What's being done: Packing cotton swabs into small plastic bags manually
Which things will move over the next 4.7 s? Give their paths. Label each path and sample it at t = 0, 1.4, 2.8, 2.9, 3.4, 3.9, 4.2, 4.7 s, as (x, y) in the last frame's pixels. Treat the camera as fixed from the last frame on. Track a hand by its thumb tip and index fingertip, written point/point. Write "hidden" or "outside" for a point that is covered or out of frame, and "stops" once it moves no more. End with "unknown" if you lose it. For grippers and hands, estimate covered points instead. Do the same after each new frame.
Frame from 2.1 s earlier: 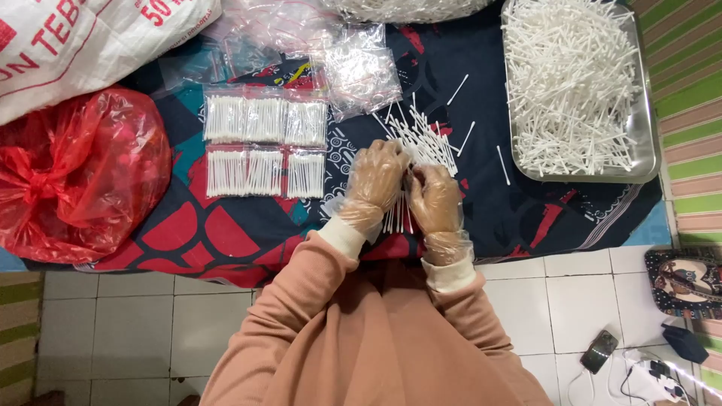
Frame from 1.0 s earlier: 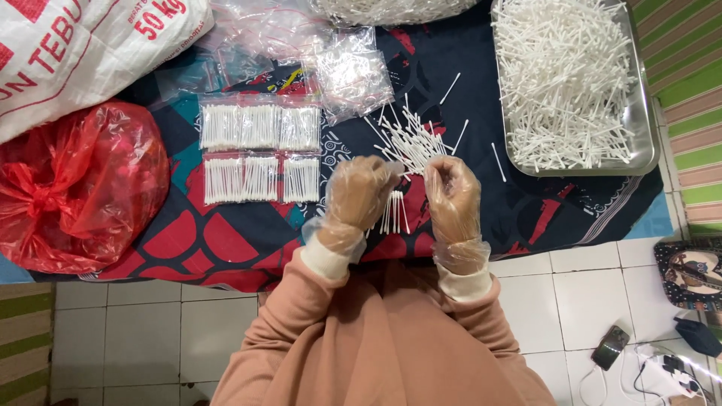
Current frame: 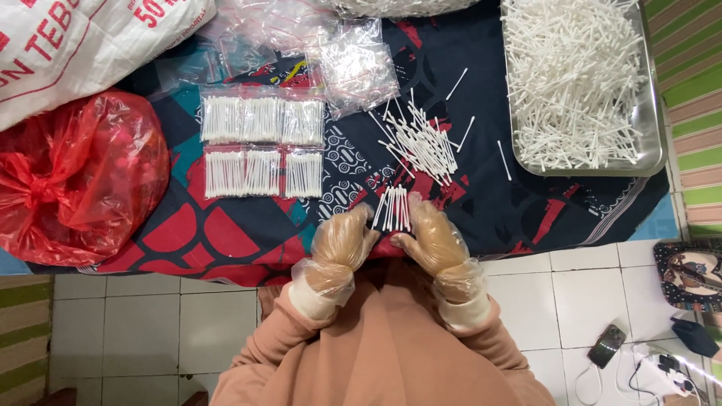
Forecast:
white cotton swab: hidden hidden hidden hidden hidden (437, 174) (400, 197) hidden
left hand: (375, 238)/(368, 221) (386, 181)/(395, 155) (434, 170)/(431, 161) (433, 167)/(430, 160) (429, 168)/(432, 161) (431, 177)/(421, 181) (398, 210)/(388, 212) (418, 175)/(412, 183)
right hand: (394, 243)/(410, 198) (410, 187)/(411, 186) (435, 170)/(439, 165) (435, 171)/(438, 167) (439, 171)/(444, 170) (449, 168)/(448, 170) (397, 187)/(400, 183) (449, 184)/(451, 178)

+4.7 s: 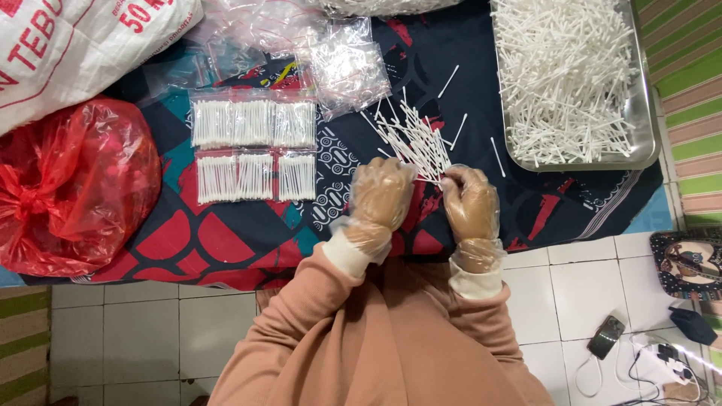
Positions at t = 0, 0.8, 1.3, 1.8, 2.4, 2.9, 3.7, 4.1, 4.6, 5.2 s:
white cotton swab: (429, 179) (408, 195) (399, 203) (399, 203) (399, 203) hidden hidden hidden hidden hidden
white cotton swab: hidden hidden hidden (402, 167) (398, 169) (390, 199) hidden hidden hidden hidden
white cotton swab: hidden hidden hidden hidden hidden hidden (430, 183) (445, 177) (397, 202) (396, 205)
left hand: (412, 176)/(406, 184) (407, 203)/(401, 202) (380, 191)/(373, 193) (385, 161)/(383, 160) (384, 168)/(372, 171) (390, 206)/(384, 201) (416, 170)/(414, 176) (429, 169)/(422, 172) (384, 202)/(381, 200) (374, 214)/(363, 221)
right hand: (443, 184)/(445, 178) (409, 184)/(410, 177) (413, 178)/(407, 171) (409, 177)/(414, 170) (409, 175)/(412, 170) (392, 188)/(393, 186) (439, 194)/(441, 192) (457, 182)/(459, 181) (406, 190)/(402, 186) (408, 197)/(403, 190)

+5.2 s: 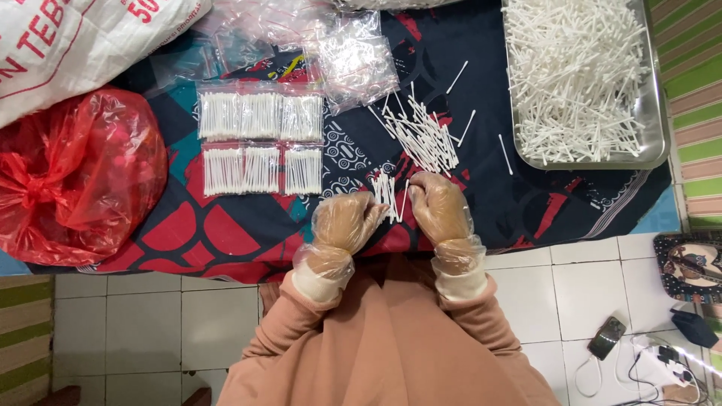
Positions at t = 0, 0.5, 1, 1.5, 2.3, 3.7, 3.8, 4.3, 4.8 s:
left hand: (380, 209)/(368, 215) (391, 187)/(382, 189) (433, 165)/(425, 176) (432, 186)/(419, 192) (413, 164)/(411, 151) (417, 203)/(411, 207) (412, 210)/(405, 209) (383, 156)/(374, 143) (379, 128)/(361, 88)
right hand: (414, 191)/(409, 185) (447, 181)/(446, 173) (440, 188)/(442, 185) (449, 164)/(444, 173) (430, 171)/(438, 164) (432, 169)/(442, 165) (423, 169)/(428, 168) (398, 156)/(399, 148) (383, 93)/(389, 68)

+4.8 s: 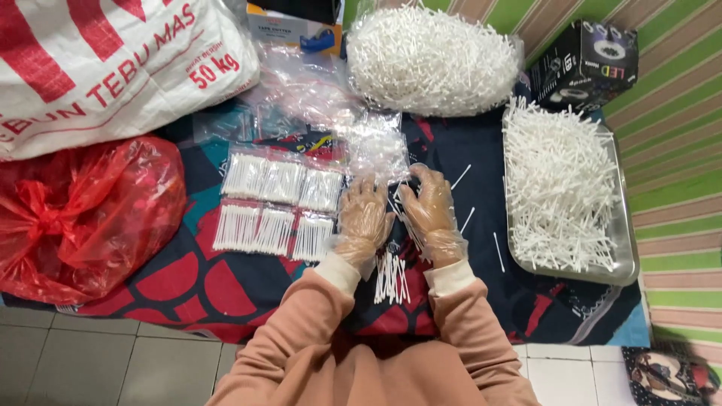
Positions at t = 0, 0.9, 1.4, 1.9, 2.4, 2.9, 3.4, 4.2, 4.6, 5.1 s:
small clear zip bag: (381, 156) (409, 155) (417, 229) (424, 327) (441, 360) (403, 320) (422, 293) (409, 306) (410, 292) (404, 278)
left hand: (391, 219)/(381, 183) (397, 225)/(384, 185) (424, 239)/(426, 233) (415, 309)/(426, 310) (424, 346)/(451, 335) (408, 330)/(427, 314) (430, 345)/(436, 320) (413, 322)/(410, 318) (389, 301)/(385, 310) (394, 299)/(387, 302)
right hand: (400, 191)/(409, 171) (426, 185)/(425, 174) (447, 247)/(448, 232) (436, 334)/(440, 328) (452, 378)/(455, 353) (455, 309)/(458, 311) (419, 314)/(418, 312) (398, 330)/(399, 327) (408, 307)/(414, 316) (413, 313)/(420, 317)

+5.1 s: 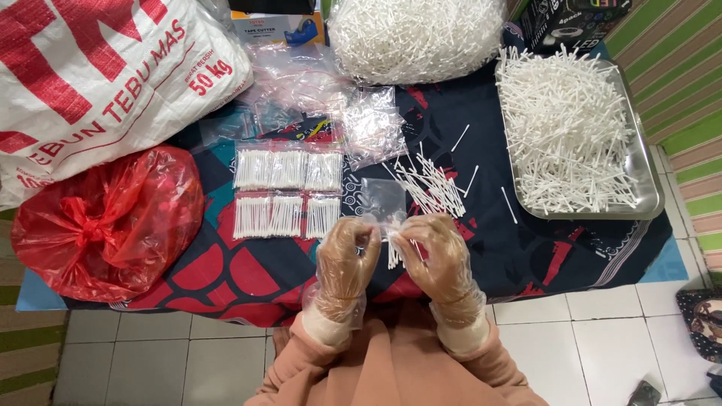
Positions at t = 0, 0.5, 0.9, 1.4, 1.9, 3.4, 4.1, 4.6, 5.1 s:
small clear zip bag: (382, 205) (367, 201) (378, 203) (382, 242) (377, 241) (373, 238) (385, 240) (382, 238) (386, 242)
white cotton swab: hidden hidden hidden hidden hidden hidden hidden (407, 239) (431, 233)
left hand: (379, 227)/(373, 230) (385, 232)/(379, 229) (365, 231)/(353, 215) (393, 271)/(398, 237) (397, 247)/(383, 224) (403, 248)/(377, 221) (414, 251)/(390, 222) (409, 248)/(388, 220) (415, 249)/(393, 228)
right hand: (394, 234)/(401, 237) (381, 255)/(376, 222) (404, 245)/(401, 215) (374, 260)/(370, 251) (410, 232)/(408, 229) (416, 236)/(416, 229) (424, 238)/(420, 238) (410, 241)/(412, 243) (435, 220)/(437, 214)

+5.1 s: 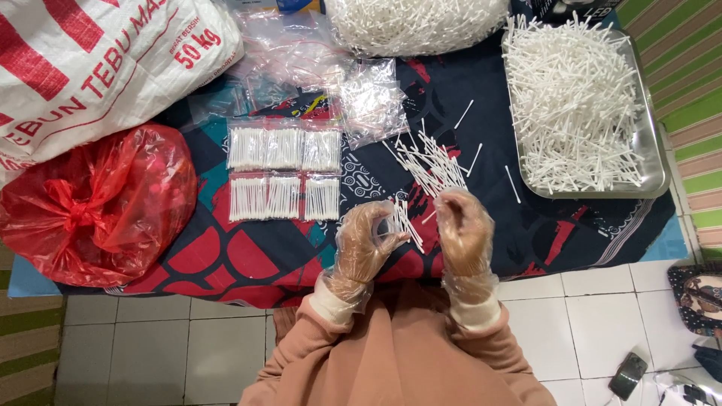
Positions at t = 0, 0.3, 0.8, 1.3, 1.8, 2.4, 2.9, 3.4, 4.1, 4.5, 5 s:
small clear zip bag: (384, 227) (391, 231) (350, 218) (372, 225) (386, 226) (363, 224) (379, 228) (390, 232) (363, 223) (368, 223) (389, 228)
white cotton swab: (430, 217) (402, 230) hidden hidden hidden hidden hidden hidden hidden hidden hidden
white cotton swab: hidden hidden hidden hidden hidden hidden (419, 210) (402, 236) hidden hidden hidden
white cotton swab: hidden hidden hidden hidden hidden hidden hidden hidden hidden (417, 207) (407, 227)
left hand: (414, 233)/(390, 211) (414, 235)/(401, 215) (379, 215)/(353, 200) (399, 227)/(376, 210) (412, 234)/(391, 214) (390, 225)/(368, 208) (404, 229)/(384, 213) (416, 238)/(398, 216) (391, 225)/(366, 207) (385, 224)/(374, 200) (412, 233)/(394, 212)
right hand: (434, 203)/(436, 197) (398, 234)/(402, 233) (401, 224)/(398, 215) (413, 224)/(413, 225) (430, 213)/(434, 209) (408, 226)/(415, 219) (430, 222)/(428, 217) (404, 230)/(415, 230) (406, 218)/(412, 215) (423, 212)/(424, 192) (418, 226)/(428, 227)

